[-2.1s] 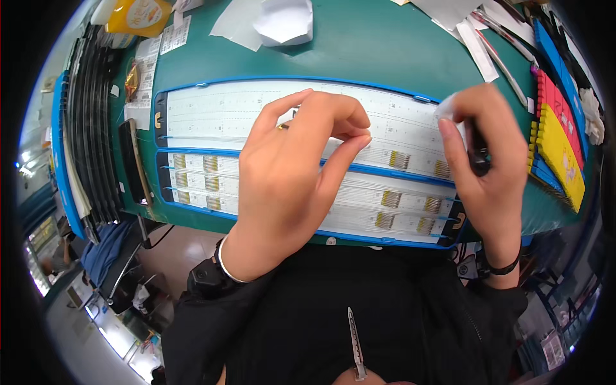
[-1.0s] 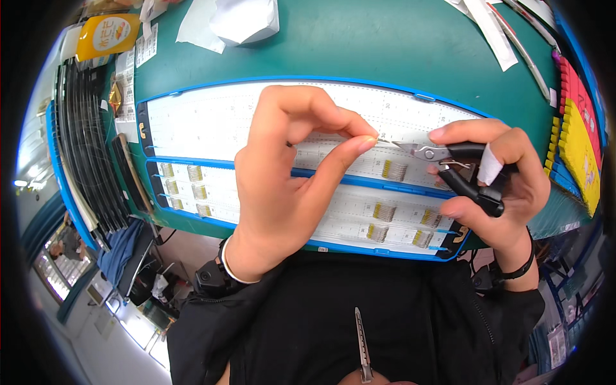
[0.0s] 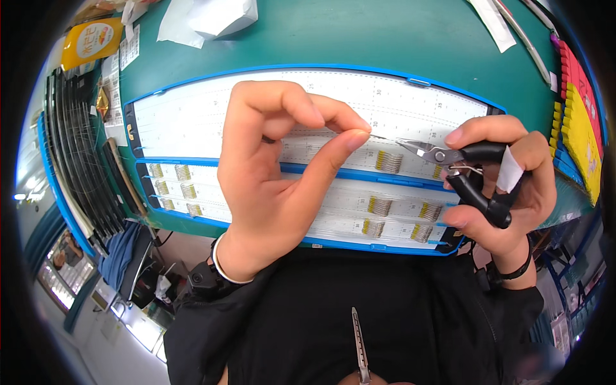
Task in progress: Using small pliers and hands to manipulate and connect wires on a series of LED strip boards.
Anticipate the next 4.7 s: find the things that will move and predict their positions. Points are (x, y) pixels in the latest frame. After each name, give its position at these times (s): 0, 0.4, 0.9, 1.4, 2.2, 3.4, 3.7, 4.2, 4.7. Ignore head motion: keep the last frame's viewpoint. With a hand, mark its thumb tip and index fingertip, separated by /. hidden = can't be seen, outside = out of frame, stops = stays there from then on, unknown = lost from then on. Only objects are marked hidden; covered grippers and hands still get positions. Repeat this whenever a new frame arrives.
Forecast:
small black-handled pliers: (462, 166) (455, 162) (453, 165) (458, 170) (454, 173) (456, 175) (455, 188) (452, 185) (455, 182)
fishing hook with yellow wrap: (382, 138) (384, 136) (389, 142) (396, 152) stops
left hand: (352, 141)/(312, 117) (356, 143)/(308, 127) (360, 144)/(309, 133) (363, 222)/(366, 154) (362, 217)/(358, 157) (340, 206)/(354, 155) stops
right hand: (436, 231)/(502, 175) (425, 249)/(494, 173) (430, 253)/(490, 179) (475, 171)/(496, 186) (471, 172)/(493, 191) (467, 179)/(497, 191) (473, 193)/(500, 204) (468, 190)/(498, 203) (470, 187)/(497, 200)

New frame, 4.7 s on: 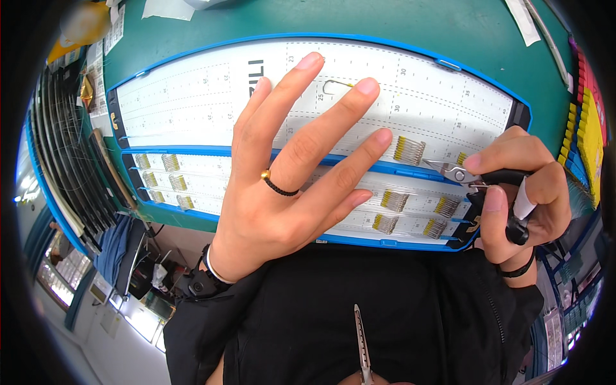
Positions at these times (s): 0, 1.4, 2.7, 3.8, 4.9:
small black-handled pliers: (478, 180) (482, 172) (531, 195) (524, 165) (521, 178)
fishing hook with yellow wrap: (337, 83) (337, 83) (317, 77) (275, 63) (426, 131)
left hand: (347, 196)/(366, 140) (348, 197)/(367, 141) (313, 91)/(295, 76) (234, 99)/(220, 80) (386, 164)/(392, 144)
right hand: (495, 187)/(521, 205) (497, 178)/(526, 194) (539, 201)/(561, 215) (523, 175)/(553, 180) (537, 192)/(564, 179)

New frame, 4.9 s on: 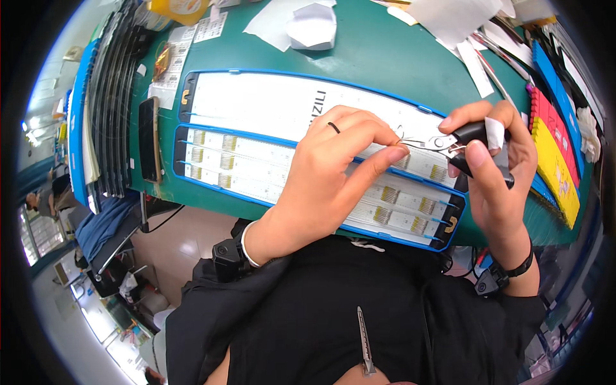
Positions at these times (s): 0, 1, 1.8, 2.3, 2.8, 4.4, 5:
small black-handled pliers: (459, 146) (485, 174) (478, 185) stops
fishing hook with yellow wrap: (411, 141) (435, 157) (440, 174) stops
left hand: (388, 159)/(393, 145) (402, 205)/(431, 146) (413, 236)/(414, 177) (412, 233)/(413, 178) (409, 236)/(408, 167) (412, 228)/(414, 171) (410, 227)/(412, 176)
right hand: (466, 145)/(489, 146) (486, 179)/(507, 180) (489, 187)/(503, 192) stops

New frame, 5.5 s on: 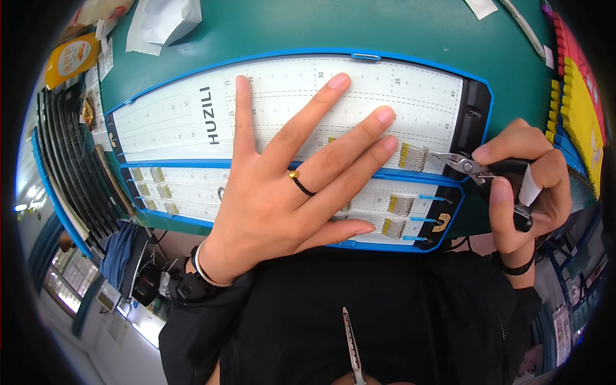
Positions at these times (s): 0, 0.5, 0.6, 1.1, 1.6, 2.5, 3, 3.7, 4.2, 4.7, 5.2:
small black-handled pliers: (487, 172) (482, 171) (486, 169) (484, 164) (549, 200) hidden hidden hidden hidden (265, 205) hidden
fishing hook with yellow wrap: hidden hidden hidden hidden hidden hidden hidden hidden hidden (223, 151) (237, 167)
fishing hook with yellow wrap: hidden hidden hidden hidden hidden hidden hidden hidden (508, 384) (274, 123) (276, 149)
right hand: (497, 175)/(524, 187) (493, 175)/(521, 187) (494, 176)/(524, 186) (496, 164)/(522, 179) (562, 205)/(580, 155) (586, 175)/(594, 174) (587, 171)/(590, 174) unknown

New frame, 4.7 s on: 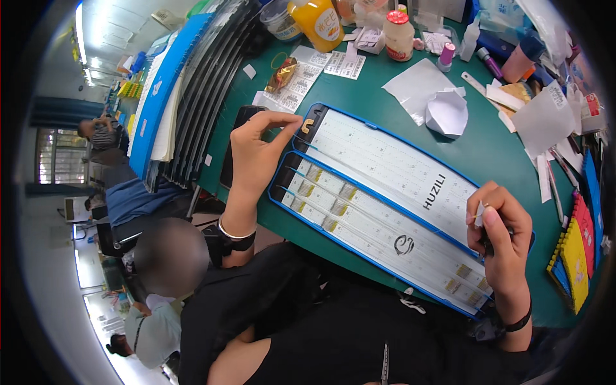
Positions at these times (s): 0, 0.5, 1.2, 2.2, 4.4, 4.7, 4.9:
small black-handled pliers: (488, 243) hidden hidden (547, 258) (506, 243) (510, 246) (509, 249)
fishing hook with yellow wrap: (478, 217) (480, 225) (479, 228) (482, 224) (481, 226) (482, 230) (482, 234)
fishing hook with yellow wrap: (478, 217) (480, 229) (476, 232) (473, 183) stops
left hand: (295, 125)/(295, 119) (300, 131)/(294, 108) (307, 128)/(300, 110) (461, 219)/(476, 198) (461, 221)/(466, 208) (455, 250)/(471, 222) (451, 276)/(461, 233)
right hand: (487, 206)/(481, 227) (496, 215)/(489, 231) (482, 223)/(483, 229) (523, 248)/(550, 226) (500, 268)/(525, 250) (516, 251)/(527, 255) (518, 250)/(527, 257)

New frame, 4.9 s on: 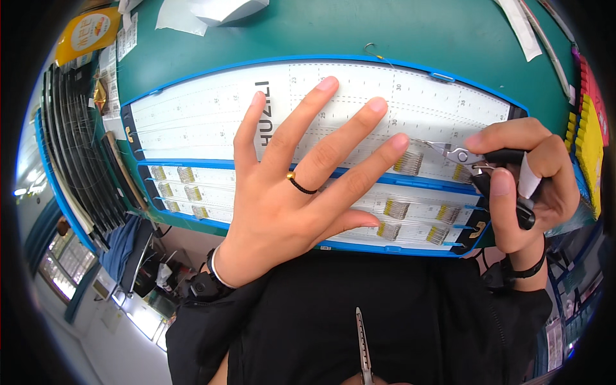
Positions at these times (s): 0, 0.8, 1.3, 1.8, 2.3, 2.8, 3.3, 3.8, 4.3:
small black-handled pliers: (483, 164) (486, 166) (480, 162) (496, 163) (531, 164) (544, 178) (533, 192) (516, 187) (517, 189)
fishing hook with yellow wrap: (418, 141) (419, 143) (410, 138) (421, 141) (449, 156) (479, 174) (478, 173) (465, 163) (467, 165)
left hand: (382, 222)/(381, 143) (386, 223)/(383, 146) (369, 201)/(366, 135) (361, 195)/(387, 152) (433, 166)/(470, 139) (431, 169)/(455, 133) (428, 162)/(458, 138) (428, 238)/(437, 147) (428, 249)/(433, 161)
right hand: (503, 167)/(524, 181) (511, 169)/(528, 187) (502, 164)/(524, 183) (511, 167)/(532, 174) (563, 173)/(549, 150) (575, 188)/(563, 162) (548, 207)/(560, 196) (526, 212)/(542, 197) (532, 195)/(545, 203)

